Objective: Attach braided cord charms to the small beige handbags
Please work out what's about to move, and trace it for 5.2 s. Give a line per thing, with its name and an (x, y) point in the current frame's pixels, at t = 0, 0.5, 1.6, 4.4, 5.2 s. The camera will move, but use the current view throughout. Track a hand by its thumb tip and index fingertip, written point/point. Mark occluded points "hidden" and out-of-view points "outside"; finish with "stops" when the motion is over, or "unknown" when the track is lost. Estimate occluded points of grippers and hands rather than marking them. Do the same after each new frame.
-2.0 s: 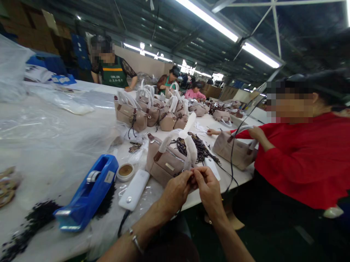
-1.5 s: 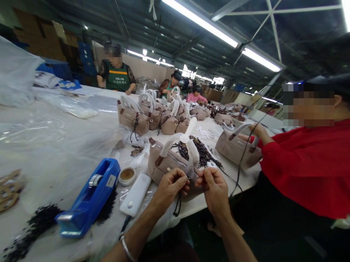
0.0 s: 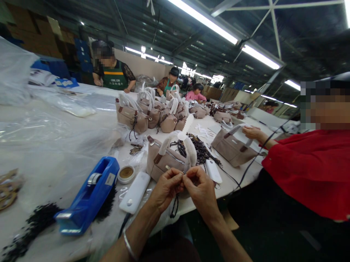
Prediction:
small beige handbag with cord charm: (168, 163) (168, 163) (173, 171) (183, 125) (183, 125)
right hand: (184, 176)/(187, 178) (184, 176)/(187, 180) (196, 179)/(200, 168) (161, 160)/(157, 161) (178, 185)/(175, 180)

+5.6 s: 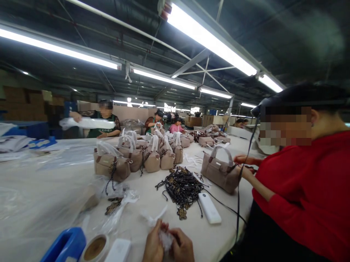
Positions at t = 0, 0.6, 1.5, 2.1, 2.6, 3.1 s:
crumpled clear plastic wrap: (164, 237) (142, 201) (130, 185) (117, 192) stops
left hand: (162, 221)/(161, 224) (154, 199)/(152, 202) (141, 185)/(144, 187) (169, 232)/(172, 227) (168, 247)/(169, 256) outside
right hand: (171, 238)/(167, 235) (172, 235)/(169, 241) (177, 233)/(175, 236) (175, 232)/(173, 235) (176, 248)/(175, 252) outside

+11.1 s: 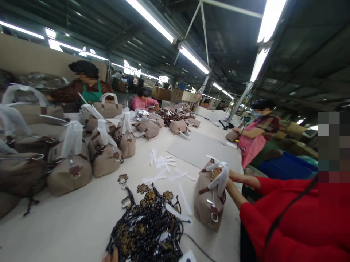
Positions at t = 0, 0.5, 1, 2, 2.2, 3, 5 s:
right hand: (178, 244)/(177, 229) (195, 187)/(194, 180) (223, 173)/(222, 182) unknown

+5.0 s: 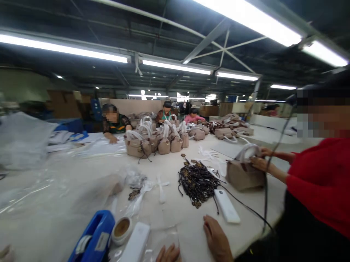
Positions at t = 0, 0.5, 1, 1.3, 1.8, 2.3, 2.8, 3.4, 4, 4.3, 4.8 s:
small beige handbag with cord charm: (246, 174) (246, 174) (246, 174) (246, 174) (246, 174) (214, 159) (167, 184) (183, 214) (186, 213) (186, 208) (181, 203)
right hand: (203, 222)/(201, 217) (203, 226)/(202, 220) (203, 225)/(202, 218) (205, 222)/(201, 217) (205, 221)/(202, 221) (206, 219)/(203, 220) (207, 221)/(204, 220) (207, 222)/(205, 224) (235, 236)/(234, 235) (194, 259)/(190, 256) (197, 234)/(193, 236)

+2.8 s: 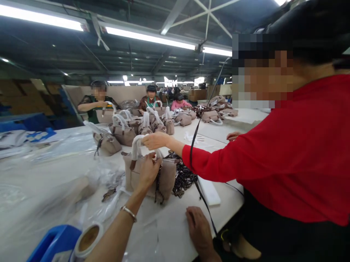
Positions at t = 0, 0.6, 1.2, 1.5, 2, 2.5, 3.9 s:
small beige handbag with cord charm: (150, 177) (167, 205) (168, 206) (168, 202) (162, 198) stops
left hand: (159, 156)/(157, 156) (163, 183)/(160, 191) (153, 239)/(153, 216) (152, 235)/(155, 224) (154, 242)/(157, 239) (157, 241)/(161, 237) (156, 246)/(159, 244)
right hand: (188, 213)/(186, 212) (188, 214)/(187, 215) (213, 239)/(212, 234) outside (168, 245)/(165, 246) (167, 241)/(164, 251) (166, 244)/(163, 248)

